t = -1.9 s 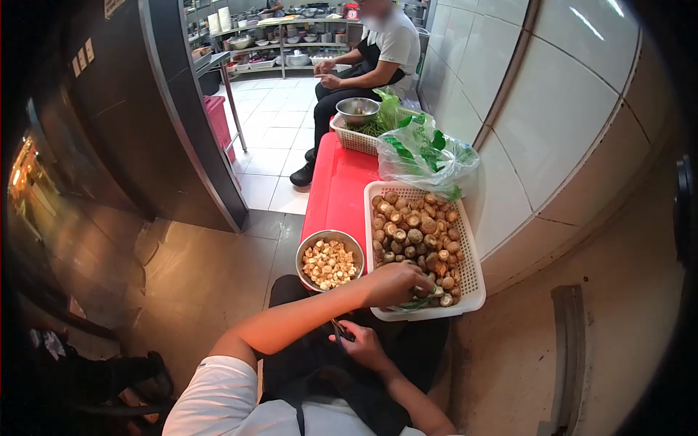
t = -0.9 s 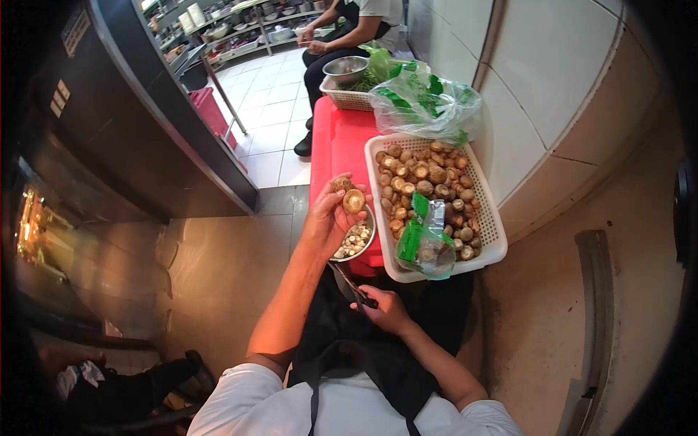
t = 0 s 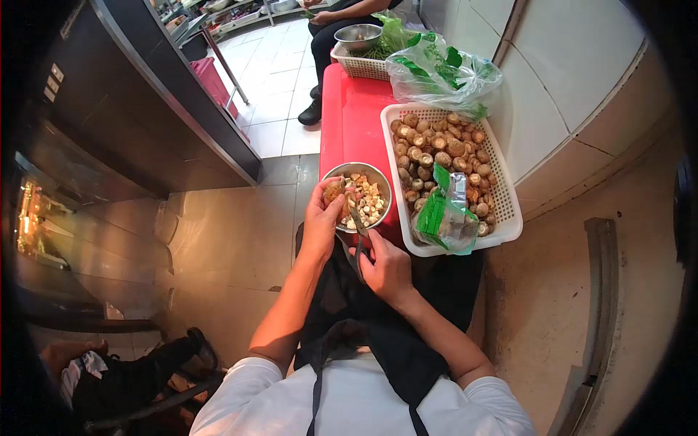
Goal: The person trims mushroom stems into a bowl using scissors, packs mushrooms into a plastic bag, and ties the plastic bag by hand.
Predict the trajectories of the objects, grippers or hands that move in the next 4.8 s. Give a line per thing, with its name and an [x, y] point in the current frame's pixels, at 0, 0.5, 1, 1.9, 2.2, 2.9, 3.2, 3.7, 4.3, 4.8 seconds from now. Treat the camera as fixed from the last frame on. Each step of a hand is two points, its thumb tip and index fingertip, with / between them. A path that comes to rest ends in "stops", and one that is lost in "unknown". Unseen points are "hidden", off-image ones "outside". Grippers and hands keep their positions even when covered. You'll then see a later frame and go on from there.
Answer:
black-handled scissors: [360, 237] [358, 239] [366, 242] [372, 251] [363, 231] [353, 234] [361, 230] [366, 246] [374, 284] [375, 278]
small green and clear plastic bag: [446, 215] [446, 215] [446, 215] [446, 215] [446, 215] [446, 215] [446, 215] [446, 215] [445, 193] [430, 197]
brown mushroom: [332, 191] [331, 192] [335, 184] [349, 173] [342, 184] [341, 204] [342, 201] [356, 175] hidden hidden
left hand: [342, 194]/[340, 181] [340, 195]/[338, 183] [345, 184]/[343, 175] [340, 167]/[348, 159] [329, 178]/[347, 166] [335, 201]/[345, 192] [333, 196]/[343, 188] [361, 173]/[357, 165] [441, 240]/[441, 240] [447, 223]/[449, 217]
right hand: [356, 252]/[368, 233] [348, 246]/[353, 245] [356, 251]/[366, 237] [363, 267]/[374, 244] [354, 255]/[370, 227] [349, 251]/[362, 230] [357, 236]/[354, 240] [359, 249]/[354, 250] [363, 284]/[359, 268] [364, 286]/[364, 270]

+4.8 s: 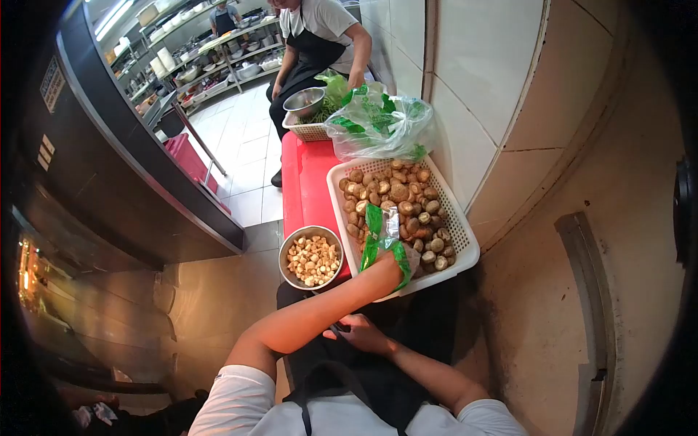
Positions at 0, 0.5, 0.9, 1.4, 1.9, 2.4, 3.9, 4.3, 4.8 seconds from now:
black-handled scissors: [337, 326] [341, 329] [325, 316] [301, 276] [312, 279] [316, 284] [349, 323] [343, 323] [343, 321]
small green and clear plastic bag: [386, 243] [386, 233] [389, 259] [389, 259] [389, 259] [389, 259] [383, 244] [382, 245] [384, 240]
brown mushroom: hidden hidden [283, 229] [282, 238] [297, 249] [300, 255] hidden hidden hidden
left hand: [402, 265]/[404, 259] [397, 264]/[400, 251] [277, 229]/[280, 217] [272, 238]/[278, 229] [290, 250]/[294, 241] [296, 254]/[300, 246] [381, 275]/[378, 277] [379, 272]/[376, 273] [393, 264]/[390, 254]
right hand: [327, 335]/[327, 321] [327, 334]/[327, 317] [322, 331]/[327, 309] [302, 291]/[310, 266] [313, 295]/[319, 272] [315, 285]/[306, 291] [339, 329]/[341, 317] stops

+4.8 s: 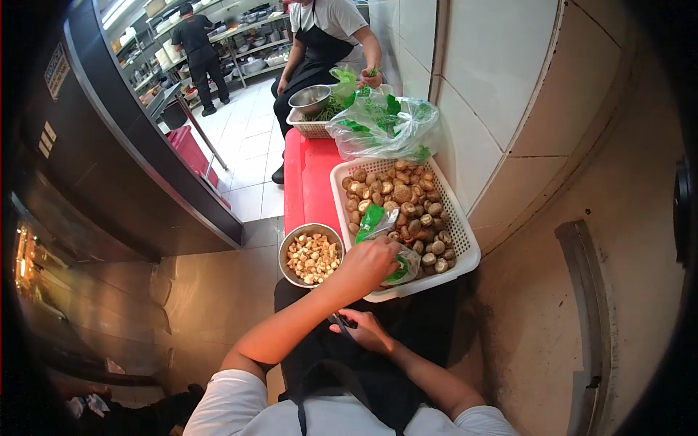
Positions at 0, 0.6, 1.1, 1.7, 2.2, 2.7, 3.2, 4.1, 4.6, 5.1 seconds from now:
black-handled scissors: [341, 320] [336, 316] [319, 292] [317, 292] [334, 317] [341, 318] [346, 323] [339, 325] [338, 320] [319, 285]
small green and clear plastic bag: [386, 240] [389, 256] [389, 256] [389, 256] [389, 256] [389, 256] [386, 247] [378, 250] [388, 251] [388, 251]
brown mushroom: hidden [292, 238] [296, 259] [303, 263] hidden hidden hidden hidden hidden hidden
left hand: [395, 264]/[392, 254] [292, 244]/[288, 228] [296, 269]/[296, 246] [302, 272]/[305, 256] [320, 230]/[317, 220] [384, 268]/[383, 265] [404, 265]/[407, 256] [402, 267]/[405, 258] [386, 260]/[385, 251] [289, 242]/[297, 235]
right hand: [332, 329]/[335, 314] [330, 329]/[338, 309] [319, 309]/[325, 286] [313, 305]/[318, 289] [321, 321]/[322, 312] [333, 328]/[336, 312] [337, 330]/[338, 315] [333, 334]/[333, 318] [336, 333]/[339, 314] [318, 304]/[327, 281]

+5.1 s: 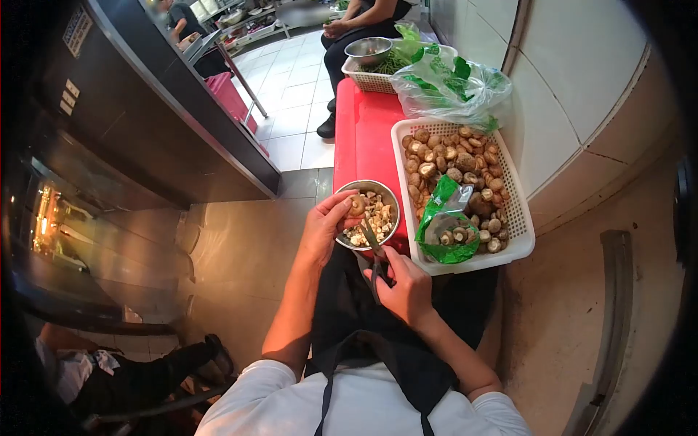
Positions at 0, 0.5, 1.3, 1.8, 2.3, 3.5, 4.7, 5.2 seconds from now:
black-handled scissors: [376, 252] [370, 247] [372, 252] [383, 251] [381, 270] [390, 290] [388, 272] [375, 253]
brown mushroom: [357, 204] [355, 214] [354, 214] [345, 210] [413, 168] hidden hidden hidden
brown mushroom: hidden hidden hidden hidden hidden hidden [386, 192] [361, 212]
left hand: [347, 200]/[355, 193] [351, 212]/[355, 209] [358, 219]/[359, 207] [346, 212]/[346, 202] [417, 173]/[411, 158] [432, 250]/[429, 245] [379, 189]/[387, 180] [356, 217]/[356, 203]
right hand: [372, 273]/[386, 248] [367, 268]/[382, 242] [371, 254]/[361, 258] [391, 245]/[370, 251] [379, 264]/[367, 267] [381, 288]/[381, 291] [380, 284]/[378, 272] [366, 273]/[380, 253]

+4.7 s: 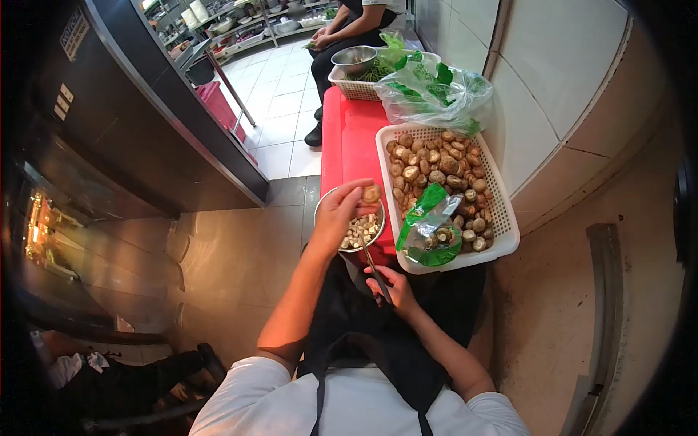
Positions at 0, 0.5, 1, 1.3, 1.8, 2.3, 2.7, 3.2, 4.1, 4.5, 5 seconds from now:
black-handled scissors: [375, 272] [361, 253] [360, 256] [359, 253] [359, 253] [360, 253] [359, 249] [362, 270] [371, 292] [368, 295] [362, 280]
small green and clear plastic bag: [431, 228] [431, 228] [431, 228] [431, 228] [431, 228] [431, 228] [431, 228] [431, 228] [423, 215] [431, 210] [437, 233]
brown mushroom: [371, 194] [347, 214] [348, 224] [340, 223] [342, 220] [338, 219] [340, 219] [386, 171] hidden hidden hidden
left hand: [363, 191]/[371, 182] [342, 219]/[342, 206] [345, 233]/[344, 214] [340, 227]/[339, 211] [345, 231]/[343, 207] [340, 230]/[340, 209] [340, 227]/[343, 210] [384, 180]/[378, 159] [442, 233]/[442, 231] [448, 251]/[450, 246] [371, 188]/[372, 174]
right hand: [367, 284]/[365, 273] [354, 273]/[367, 253] [354, 271]/[366, 252] [356, 257]/[349, 259] [353, 256]/[349, 259] [365, 246]/[348, 258] [365, 244]/[351, 256] [361, 271]/[350, 275] [360, 289]/[359, 289] [361, 287]/[362, 292] [354, 292]/[353, 282]

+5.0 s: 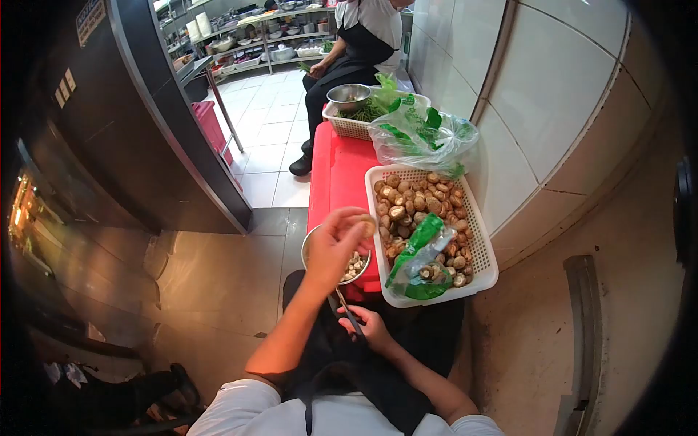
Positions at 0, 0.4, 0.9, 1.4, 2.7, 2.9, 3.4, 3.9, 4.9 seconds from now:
black-handled scissors: [348, 312] [343, 288] [339, 283] [338, 284] [352, 297] [355, 317] [381, 317] [371, 309] [370, 325]
small green and clear plastic bag: [422, 259] [422, 259] [422, 259] [422, 259] [422, 259] [422, 259] [422, 259] [422, 259] [433, 268]
brown mushroom: [365, 226] [313, 240] [324, 250] [325, 256] [318, 239] [383, 207] hidden hidden hidden
left hand: [365, 226]/[366, 213] [304, 237]/[311, 230] [314, 246]/[319, 240] [318, 254]/[322, 249] [319, 232]/[319, 230] [375, 202]/[373, 199] [342, 222]/[338, 216] [341, 216]/[342, 209] [418, 279]/[422, 274]
right hand: [340, 323]/[339, 313] [337, 308]/[348, 288] [337, 298]/[348, 276] [335, 299]/[346, 279] [343, 306]/[342, 297] [344, 326]/[344, 313] [372, 326]/[375, 310] [362, 319]/[368, 303] [359, 330]/[367, 314]

